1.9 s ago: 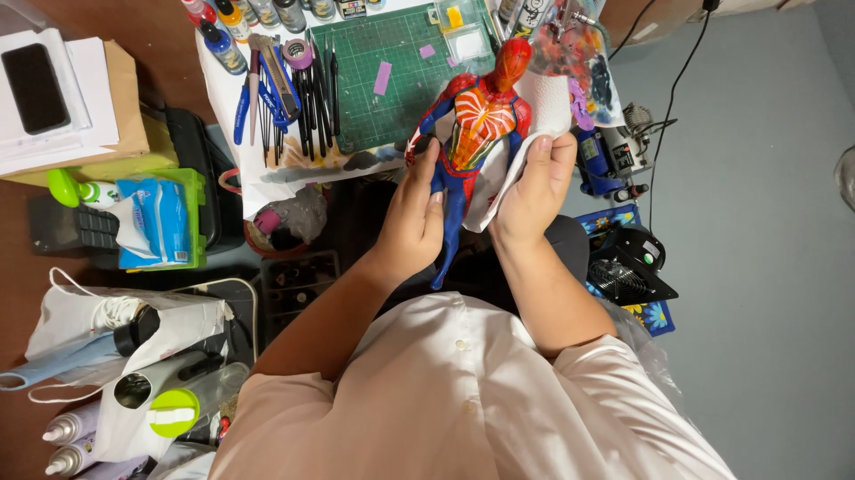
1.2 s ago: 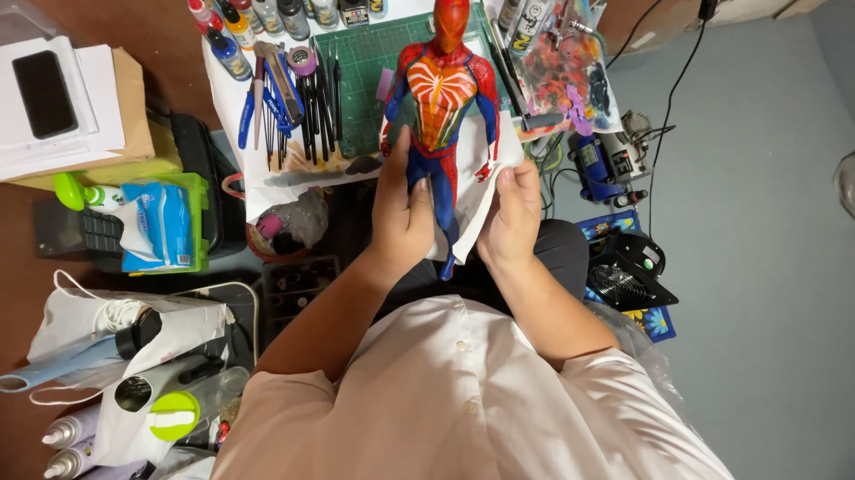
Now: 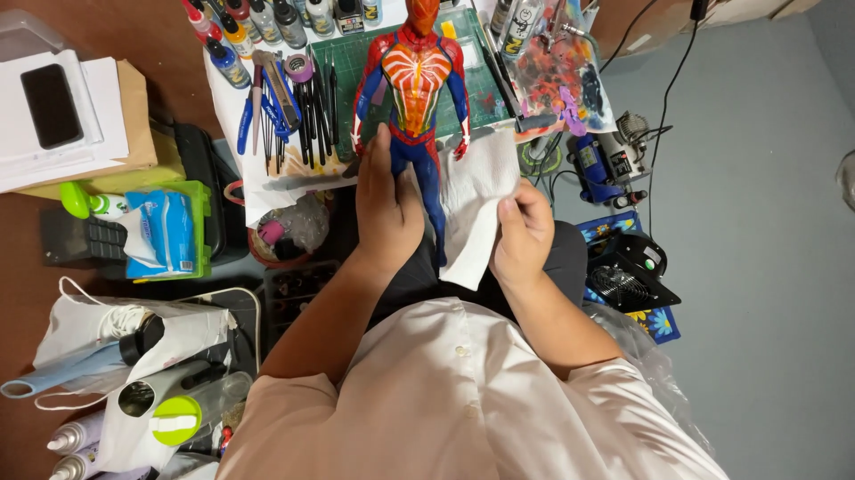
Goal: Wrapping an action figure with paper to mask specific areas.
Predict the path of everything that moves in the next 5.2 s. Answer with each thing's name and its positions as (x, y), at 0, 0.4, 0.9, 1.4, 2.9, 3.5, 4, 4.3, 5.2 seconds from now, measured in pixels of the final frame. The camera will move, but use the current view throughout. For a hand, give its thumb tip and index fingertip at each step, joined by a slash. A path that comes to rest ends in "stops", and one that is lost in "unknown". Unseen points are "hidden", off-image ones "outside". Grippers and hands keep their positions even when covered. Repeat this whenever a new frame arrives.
Spider-Man action figure: (414, 109) (421, 115) (430, 119) (406, 102) (424, 119) (431, 125) (438, 123) (444, 125) (455, 138)
white paper towel: (477, 200) (509, 196) (517, 188) (515, 165) (502, 124) (439, 197) (439, 211) (442, 218) (466, 201)
left hand: (400, 171)/(382, 130) (406, 171)/(391, 129) (411, 175)/(401, 131) (393, 163)/(378, 120) (410, 175)/(394, 130) (417, 178)/(417, 143) (425, 185)/(432, 181) (411, 196)/(432, 194) (463, 219)/(439, 188)
right hand: (508, 198)/(505, 199) (559, 201)/(555, 194) (579, 169)/(578, 129) (588, 164)/(581, 155) (550, 130)/(542, 120) (462, 160)/(470, 163) (456, 160)/(463, 162) (461, 160)/(470, 170) (472, 177)/(518, 132)

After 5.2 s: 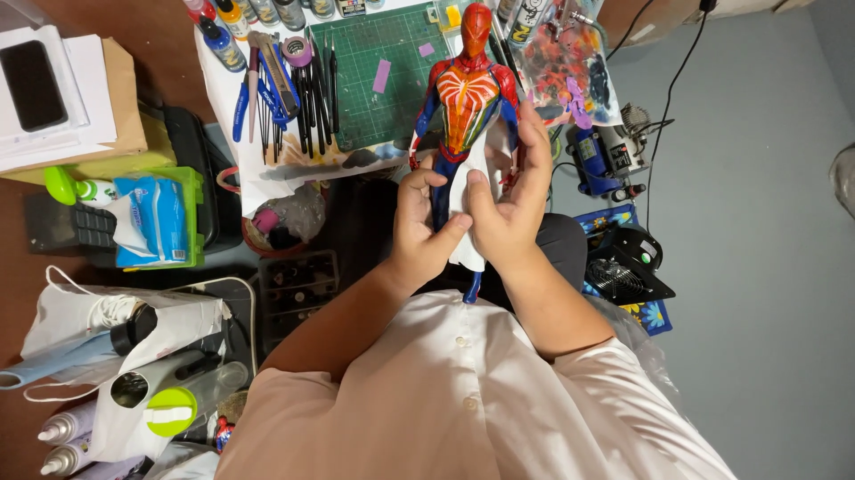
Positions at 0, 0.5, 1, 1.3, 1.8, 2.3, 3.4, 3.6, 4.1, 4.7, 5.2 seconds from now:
Spider-Man action figure: (461, 128) (449, 132) (451, 125) (460, 125) (468, 132) (477, 136) (471, 143) (471, 145) (475, 152) (467, 145) (423, 130)
white paper towel: (470, 193) (462, 180) (458, 200) (468, 220) (480, 227) (483, 230) (479, 233) (480, 234) (477, 237) (471, 238) (461, 271)
left hand: (466, 212)/(443, 180) (443, 195)/(425, 148) (441, 196)/(425, 148) (451, 199)/(440, 143) (445, 205)/(439, 151) (447, 207)/(444, 155) (457, 211)/(442, 150) (455, 212)/(440, 151) (460, 215)/(445, 154) (449, 210)/(438, 152) (416, 187)/(395, 138)
right hand: (477, 169)/(527, 123) (462, 168)/(493, 133) (496, 184)/(492, 142) (489, 150)/(501, 116) (499, 146)/(503, 143) (509, 141)/(513, 138) (526, 147)/(522, 138) (531, 151)/(526, 125) (490, 160)/(514, 108) (512, 157)/(509, 128) (488, 202)/(486, 195)

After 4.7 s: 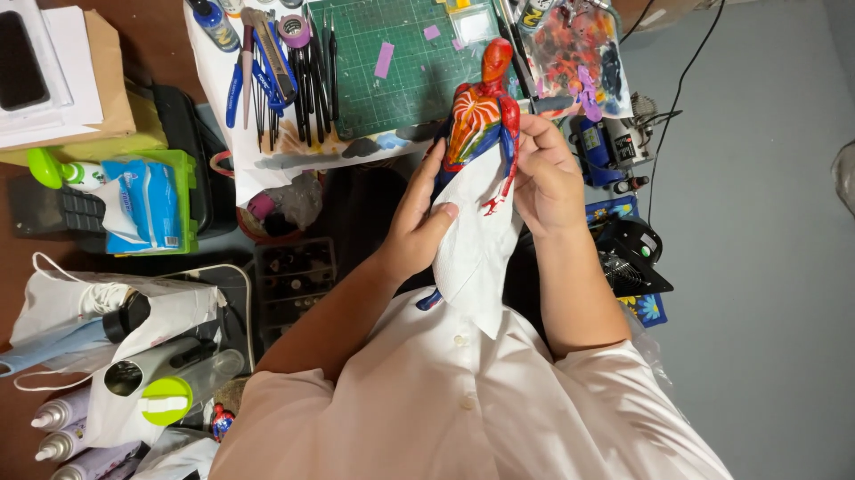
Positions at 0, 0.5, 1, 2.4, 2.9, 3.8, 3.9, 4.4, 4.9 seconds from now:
Spider-Man action figure: (472, 136) (426, 120) (352, 64) (393, 45) (390, 27) (382, 48) stops
white paper towel: (476, 237) (463, 269) (514, 137) (557, 65) (572, 64) stops
purple masking tape roll: (294, 31) (294, 31) (294, 31) (294, 31) (294, 31) (293, 27) (299, 29) (420, 100) (465, 173)
left hand: (453, 206)/(442, 145) (419, 181)/(397, 128) (383, 127)/(318, 61) (400, 87)/(377, 26) (394, 66)/(378, 23) (276, 45)/(277, 33) (288, 41)/(282, 31) (416, 112)/(404, 115) (473, 181)/(454, 176)
right hand: (520, 151)/(517, 120) (493, 197)/(490, 189) (577, 103)/(582, 104) (625, 23)/outside (559, 75)/(566, 48) (531, 118)/(531, 106) (530, 126)/(528, 114) (479, 135)/(482, 102) (495, 172)/(497, 178)

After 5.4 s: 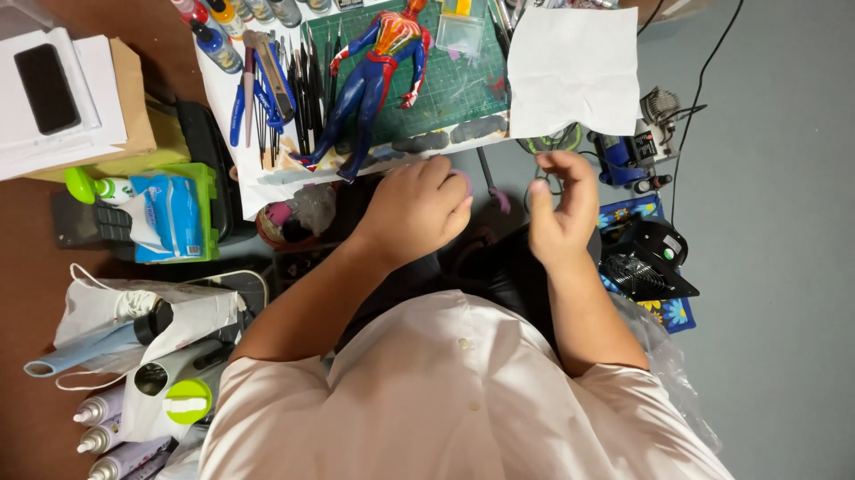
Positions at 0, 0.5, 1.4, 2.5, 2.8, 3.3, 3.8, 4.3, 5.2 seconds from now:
Spider-Man action figure: (379, 64) (379, 64) (379, 64) (389, 51) (383, 43) (470, 172) (458, 204) (453, 215) (430, 194)
purple masking tape roll: (462, 180) (471, 141) (484, 84) (479, 91) stops
strip of purple tape: hidden hidden (500, 252) (566, 185) (582, 174) (547, 146) (524, 171) (513, 181) (673, 64)
left hand: (459, 187)/(442, 204) (463, 202)/(443, 213) (484, 109)/(478, 85) (390, 79)/(361, 66) (387, 87)/(371, 55) (465, 209)/(442, 157) (471, 235)/(440, 186) (465, 229)/(448, 187) (449, 205)/(437, 176)
right hand: (528, 182)/(542, 161) (470, 209)/(474, 208) (497, 252)/(495, 245) (549, 220)/(589, 178) (551, 215)/(606, 171) (489, 197)/(571, 141) (483, 213)/(555, 166) (476, 220)/(540, 175) (626, 83)/(706, 46)

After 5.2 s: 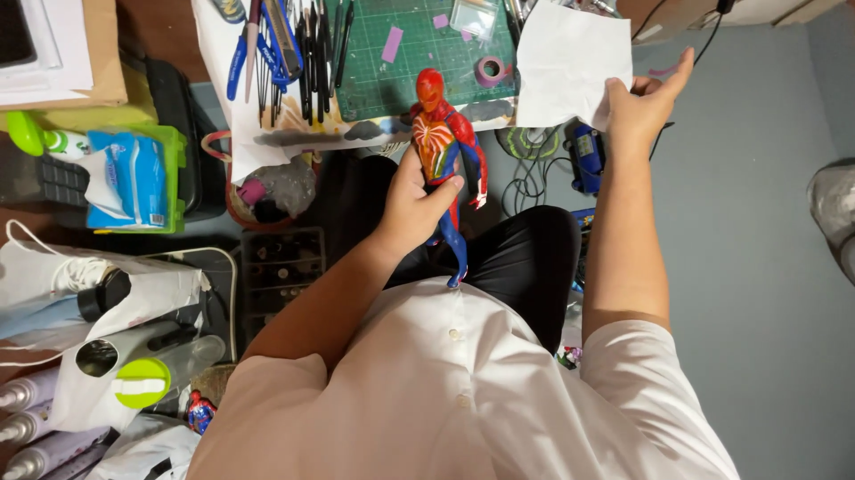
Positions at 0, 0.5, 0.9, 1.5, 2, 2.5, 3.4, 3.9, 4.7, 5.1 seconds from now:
Spider-Man action figure: (440, 167) (441, 170) (440, 159) (437, 165) (463, 164) (475, 175) (483, 169) stops
white paper towel: (573, 67) (621, 134) (512, 218) (511, 201) (519, 202) (492, 239) (497, 237) (487, 243) stops
strip of purple tape: (664, 71) (740, 91) (641, 154) (608, 191) (661, 195) (580, 146) (585, 162) (508, 213) (518, 206) (509, 193)
left hand: (457, 179)/(447, 149) (458, 183)/(447, 147) (433, 163)/(444, 149) (460, 190)/(445, 154) (478, 188)/(465, 148) (479, 201)/(471, 178) (484, 194)/(478, 183) (482, 196)/(474, 175) (488, 195)/(467, 162) (491, 195)/(469, 161)
right hand: (620, 85)/(694, 57) (653, 137)/(780, 106) (576, 200)/(683, 167) (563, 211)/(632, 193) (553, 204)/(655, 192) (527, 187)/(605, 142) (560, 191)/(600, 163) (514, 206)/(537, 179) (531, 194)/(541, 195) (520, 187)/(535, 186)

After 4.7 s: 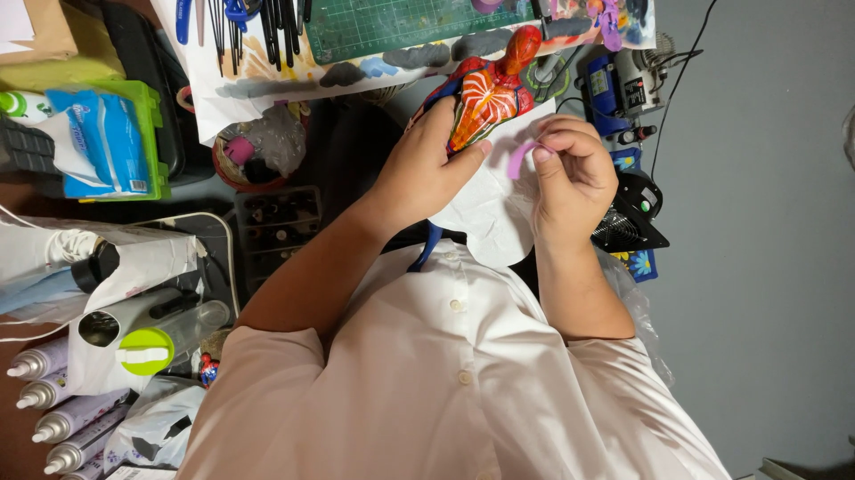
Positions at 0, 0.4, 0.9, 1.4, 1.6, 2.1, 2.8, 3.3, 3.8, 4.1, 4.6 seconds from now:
strip of purple tape: (520, 157) (509, 141) (508, 137) (508, 137) (508, 138) (511, 137) (517, 146) (513, 148) (525, 130) (523, 127) (520, 116)
left hand: (487, 145)/(462, 106) (490, 145)/(464, 105) (490, 149)/(465, 109) (492, 150)/(466, 108) (492, 150)/(467, 108) (491, 154)/(470, 111) (490, 158)/(479, 135) (492, 157)/(485, 132) (490, 149)/(482, 129) (488, 149)/(485, 126) (483, 147)/(485, 113)
right hand: (535, 142)/(547, 143) (522, 135)/(540, 132) (521, 126)/(539, 124) (521, 123)/(540, 122) (521, 122)/(541, 122) (524, 121)/(565, 100) (543, 114)/(542, 101) (541, 111)/(538, 104) (500, 141)/(532, 87) (499, 139)/(529, 87) (496, 128)/(524, 80)

